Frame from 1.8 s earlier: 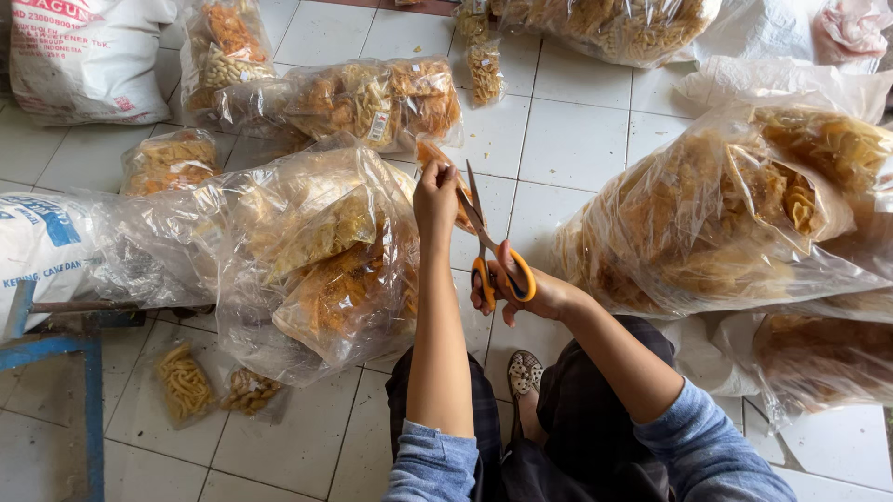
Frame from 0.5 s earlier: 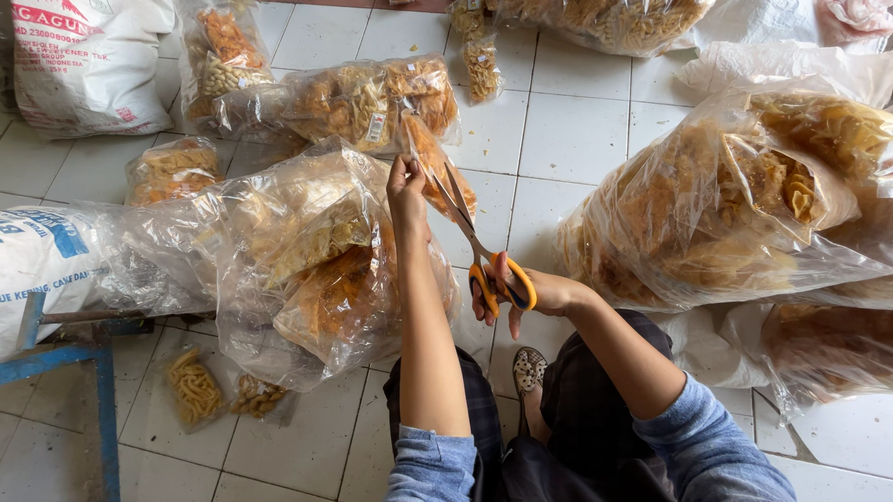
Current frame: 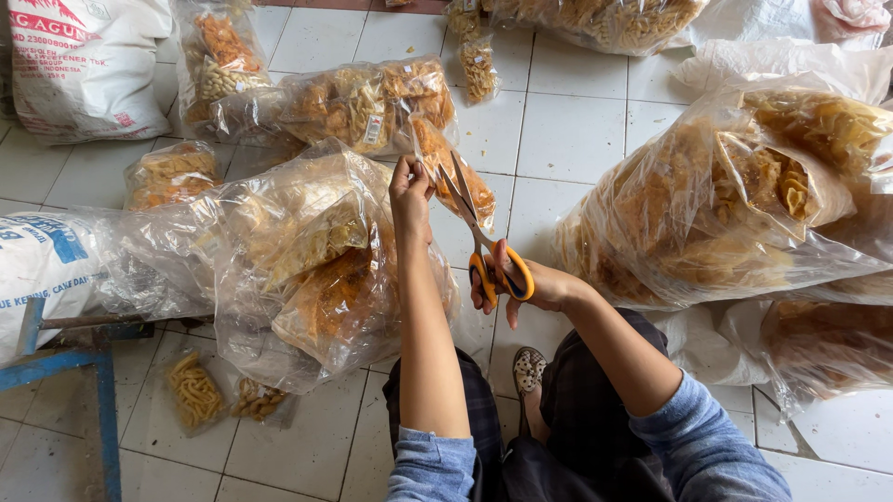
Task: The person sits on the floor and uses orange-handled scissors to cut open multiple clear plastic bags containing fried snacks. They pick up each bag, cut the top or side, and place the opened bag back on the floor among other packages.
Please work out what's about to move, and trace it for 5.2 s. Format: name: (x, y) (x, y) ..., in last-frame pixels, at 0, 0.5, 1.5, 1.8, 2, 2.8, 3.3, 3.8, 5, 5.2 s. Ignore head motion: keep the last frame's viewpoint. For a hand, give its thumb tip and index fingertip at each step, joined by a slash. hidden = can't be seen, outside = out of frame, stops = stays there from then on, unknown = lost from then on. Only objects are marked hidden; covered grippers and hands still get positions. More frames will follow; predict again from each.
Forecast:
orange-handled scissors: (480, 238) (475, 233) (513, 183) (501, 185) (528, 195) (457, 190) (386, 231) (383, 237) (471, 217) (468, 219)
small packet of orange chips: (452, 173) (457, 178) (481, 161) (470, 152) (429, 145) (243, 316) (296, 326) (311, 285) (339, 279) (339, 279)
left hand: (426, 172)/(423, 176) (437, 171)/(436, 176) (469, 169)/(468, 182) (440, 164)/(443, 174) (407, 156)/(418, 156) (162, 337)/(174, 340) (280, 250)/(293, 248) (325, 311)/(277, 288) (292, 350)/(304, 353) (269, 352)/(272, 344)
right hand: (507, 240)/(476, 288) (502, 234)/(471, 277) (550, 175)/(506, 214) (549, 204)/(489, 237) (575, 229)/(507, 240) (437, 221)/(442, 218) (362, 282)/(401, 253) (364, 283)/(400, 258) (437, 253)/(459, 237) (432, 261)/(452, 245)

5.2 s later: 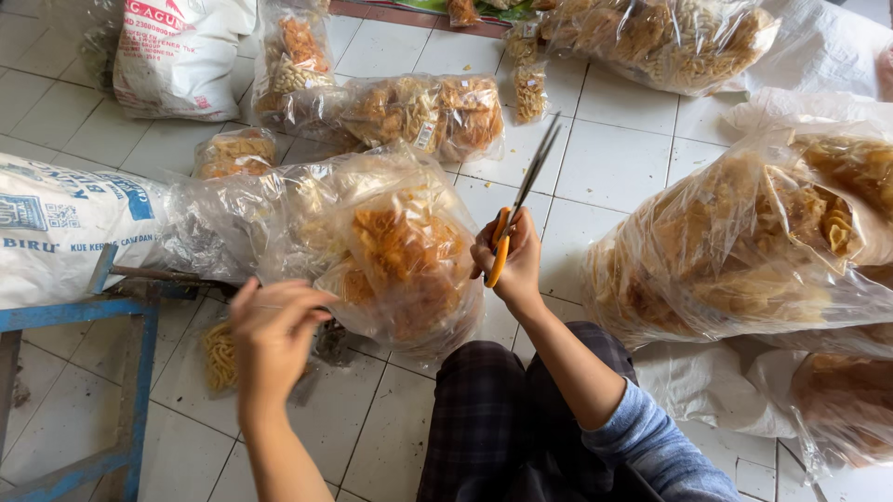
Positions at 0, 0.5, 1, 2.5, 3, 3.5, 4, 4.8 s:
orange-handled scissors: (515, 209) (438, 163) (546, 81) (722, 100) (756, 99) (744, 104) (797, 94) (719, 93)
large clear bag of mixed orange and yellow snack packets: (398, 259) (397, 254) (435, 210) (574, 212) (576, 196) (585, 218) (566, 215) (566, 215)
large clear bag of yellow snack packets: (293, 218) (293, 218) (293, 218) (293, 218) (293, 218) (293, 218) (340, 210) (327, 221)
left hand: (324, 304)/(328, 296) (313, 233)/(316, 250) (292, 187)/(305, 211) (504, 198)/(496, 219) (486, 169)/(493, 192) (531, 194)/(525, 221) (312, 244)/(283, 253) (393, 275)/(393, 274)
right hand: (476, 245)/(497, 232) (449, 187)/(469, 171) (530, 110)/(524, 107) (692, 129)/(719, 119) (714, 111)/(742, 112) (713, 134)/(741, 127) (747, 111)/(783, 115) (676, 127)/(715, 111)

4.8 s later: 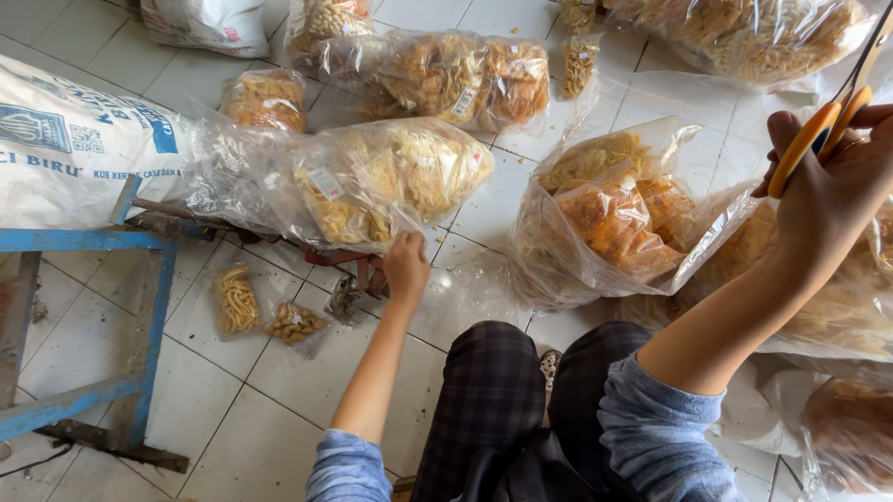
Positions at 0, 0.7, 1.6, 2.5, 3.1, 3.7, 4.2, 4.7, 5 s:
orange-handled scissors: (844, 100) (853, 95) (592, 162) (580, 168) (453, 243) (449, 233) (455, 209) stops
large clear bag of yellow snack packets: (370, 181) (381, 177) (402, 192) stops
small labelled packet of yellow chips: (342, 202) (337, 196) (340, 150) (415, 193) (419, 179) (437, 173) (439, 167) (436, 129) (444, 112)
left hand: (420, 246)/(420, 245) (364, 208)/(343, 202) (315, 176)/(315, 174) (405, 149)/(409, 162) (419, 152)/(422, 158) (421, 162)/(418, 175) (435, 157)/(430, 177) (426, 144)/(425, 164) (420, 139)/(419, 154)
right hand: (781, 132)/(831, 121) (815, 104)/(819, 118) (589, 207)/(553, 187) (627, 226)/(537, 222) (476, 237)/(445, 296) (470, 222)/(439, 281) (483, 204)/(442, 258) (481, 206)/(437, 252) (477, 209)/(443, 248)

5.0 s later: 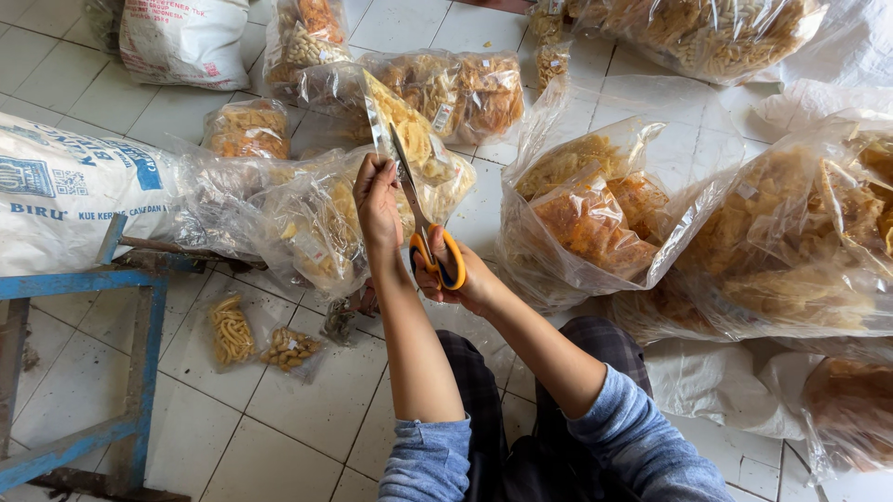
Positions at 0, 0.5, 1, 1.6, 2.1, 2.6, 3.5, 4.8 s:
orange-handled scissors: (421, 222) (420, 240) (423, 230) (419, 234) (419, 226) (425, 214) (441, 190) (807, 144)
small labelled packet of yellow chips: (407, 137) (418, 151) (420, 155) (416, 160) (418, 162) (423, 154) (443, 152) (464, 72)
left hand: (389, 163)/(389, 178) (369, 169)/(369, 175) (369, 170)/(368, 176) (363, 169)/(366, 172) (371, 164)/(376, 173) (383, 159)/(387, 170) (417, 170)/(414, 179) (342, 137)/(353, 145)
right hand: (445, 225)/(419, 264) (456, 239)/(408, 298) (456, 230)/(413, 288) (450, 231)/(411, 292) (453, 227)/(407, 282) (455, 212)/(413, 271) (475, 189)/(426, 241) (704, 159)/(752, 165)

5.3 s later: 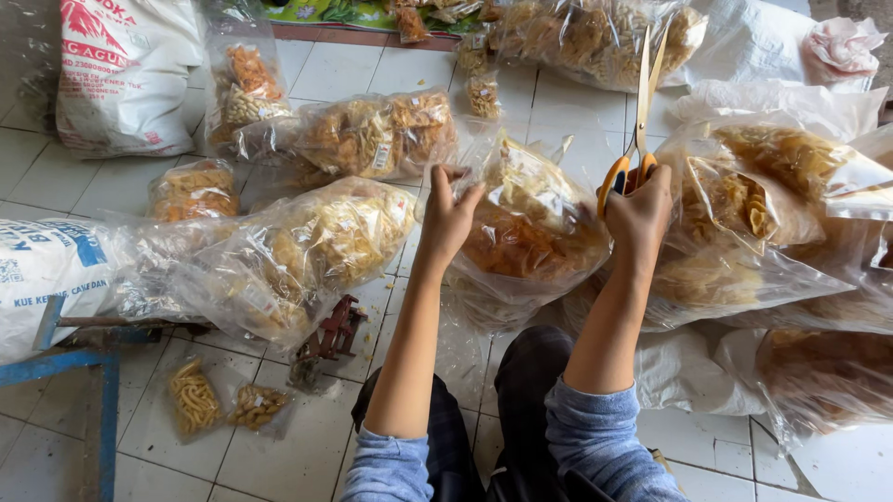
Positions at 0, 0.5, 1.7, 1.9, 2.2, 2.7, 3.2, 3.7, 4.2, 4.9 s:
orange-handled scissors: (638, 139) (649, 143) (668, 137) (658, 143) (573, 145) (494, 149) (487, 161) (421, 226) (334, 312) (283, 338)
large clear bag of mixed orange and yellow snack packets: (530, 237) (524, 239) (496, 236) stops
large clear bag of yellow snack packets: (310, 251) (310, 251) (310, 251) (310, 251) (297, 256) (293, 252) (202, 308) stops
small labelled packet of yellow chips: (537, 188) (568, 185) (540, 214) stops
small labelled packet of yellow chips: (268, 286) (268, 286) (268, 286) (268, 286) (259, 292) (270, 297) (205, 333) (155, 199) (282, 170) (255, 187)
left hand: (482, 179)/(468, 176) (549, 201)/(560, 152) (294, 244)/(293, 236) (226, 327)/(217, 325) (287, 311)/(269, 315) (305, 323)/(290, 334) (234, 375)/(227, 364) (277, 244)/(235, 224) (355, 207)/(330, 194) (336, 213)/(308, 207)
right hand: (609, 188)/(637, 177) (605, 186)/(637, 179) (629, 164)/(661, 170) (624, 155)/(641, 171) (540, 164)/(556, 171) (466, 177)/(491, 178) (462, 188)/(493, 191) (416, 276)/(397, 230) (379, 328)/(341, 371) (337, 344)/(300, 408)

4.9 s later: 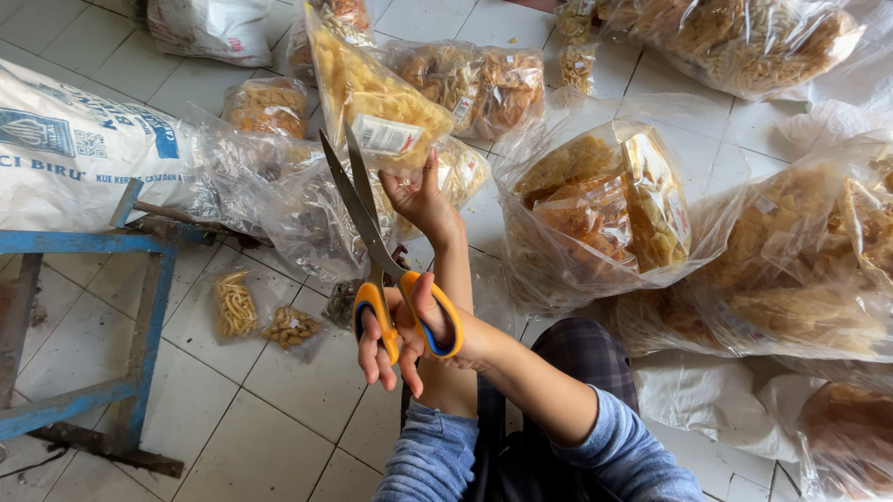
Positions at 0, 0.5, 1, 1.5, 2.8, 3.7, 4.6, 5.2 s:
orange-handled scissors: (381, 261) (377, 275) (367, 303) (372, 291) (386, 267) (389, 278) (421, 254) (437, 241)
small labelled packet of yellow chips: (374, 100) (364, 107) (367, 111) (368, 111) (391, 108) (391, 132) (426, 135) (439, 133)
left hand: (432, 150)/(403, 138) (430, 153)/(399, 143) (430, 154)/(397, 145) (431, 154)/(399, 145) (454, 152)/(422, 142) (442, 159)/(419, 145) (435, 167)/(448, 181) (405, 232)/(440, 188)
right hand: (439, 278)/(378, 334) (430, 300)/(370, 346) (422, 333)/(347, 375) (422, 317)/(353, 357) (423, 302)/(364, 324) (447, 301)/(376, 346) (471, 282)/(410, 312) (500, 260)/(442, 324)

